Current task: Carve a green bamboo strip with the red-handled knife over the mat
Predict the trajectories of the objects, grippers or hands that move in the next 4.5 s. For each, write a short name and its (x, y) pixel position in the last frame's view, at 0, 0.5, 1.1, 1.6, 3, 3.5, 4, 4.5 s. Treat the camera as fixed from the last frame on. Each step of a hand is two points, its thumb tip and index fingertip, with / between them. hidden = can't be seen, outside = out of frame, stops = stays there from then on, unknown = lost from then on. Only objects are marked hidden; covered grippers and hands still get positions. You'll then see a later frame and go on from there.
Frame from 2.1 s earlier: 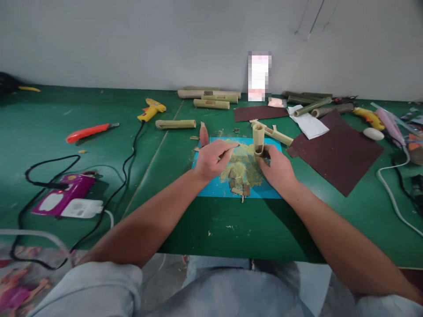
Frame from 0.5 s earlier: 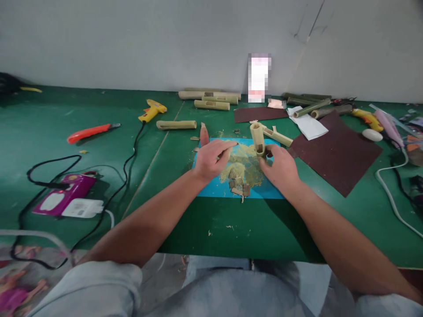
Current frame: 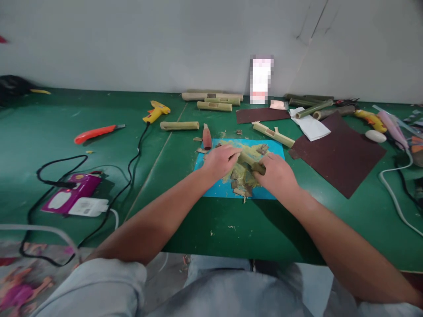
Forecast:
left hand: (239, 154)/(243, 153) (247, 163)/(252, 161) (236, 154)/(241, 153) (235, 151)/(240, 148) (247, 164)/(248, 165) (248, 166)/(248, 170) (242, 158)/(242, 163) (243, 161)/(243, 163)

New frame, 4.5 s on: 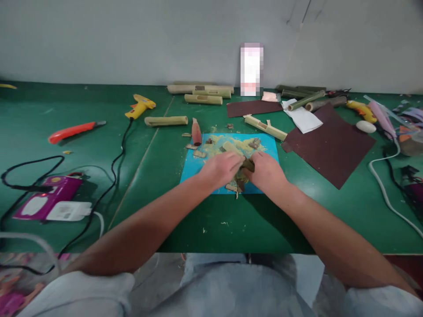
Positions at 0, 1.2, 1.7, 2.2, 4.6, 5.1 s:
small dark sandpaper piece: hidden (226, 152) hidden hidden (218, 147) (219, 148)
left hand: (234, 155)/(235, 157) (232, 152)/(234, 152) (235, 154)/(236, 156) (234, 153)/(233, 158) (228, 149)/(225, 158) (239, 162)/(236, 169)

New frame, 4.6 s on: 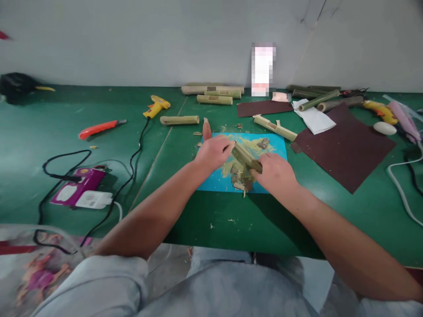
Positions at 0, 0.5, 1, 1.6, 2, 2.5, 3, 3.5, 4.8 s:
small dark sandpaper piece: (227, 147) (229, 148) (230, 150) (229, 149) (228, 149) (229, 151) (230, 152) stops
left hand: (237, 149)/(234, 158) (248, 162)/(244, 170) (240, 151)/(238, 158) unknown

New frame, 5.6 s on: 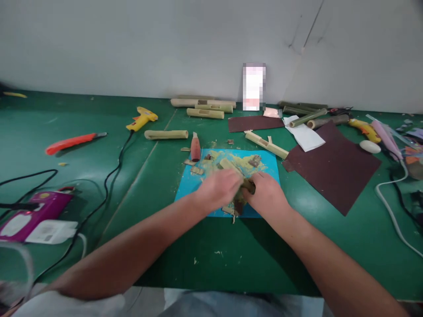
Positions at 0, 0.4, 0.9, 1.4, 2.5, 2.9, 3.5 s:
left hand: (238, 178)/(234, 185) (237, 179)/(234, 184) (223, 166)/(226, 162) (226, 167)/(229, 163) (225, 173)/(231, 169) (227, 175)/(233, 171) (224, 172)/(228, 167)

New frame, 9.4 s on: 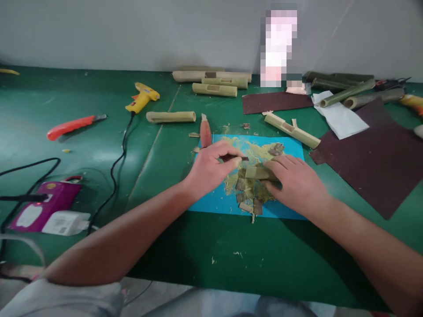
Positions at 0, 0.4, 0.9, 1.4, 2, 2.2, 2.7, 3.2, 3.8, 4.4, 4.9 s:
short green bamboo tube: (260, 173) (258, 177) (257, 174) (257, 174) (257, 174) (257, 174) (257, 175) (257, 174) (256, 175) (256, 176) (252, 179)
small dark sandpaper piece: (241, 158) (240, 161) (242, 164) (240, 159) (237, 167) (240, 167) (239, 166) (239, 169) (237, 157) (231, 165) (229, 170)
left hand: (241, 159)/(246, 158) (242, 164)/(251, 161) (247, 169)/(248, 163) (245, 163)/(249, 158) (245, 169)/(241, 169) (245, 170)/(248, 166) (247, 169)/(246, 168) (247, 170)/(247, 170) (241, 160)/(243, 156) (234, 169)/(234, 163) (233, 170)/(234, 173)
right hand: (268, 178)/(265, 169) (268, 181)/(262, 174) (262, 178)/(255, 171) (262, 178)/(256, 171) (262, 178)/(257, 171) (262, 178)/(257, 171) (261, 178)/(258, 173) (261, 179)/(258, 174) (261, 179)/(257, 173) (261, 182)/(256, 175) (256, 183)/(250, 175)

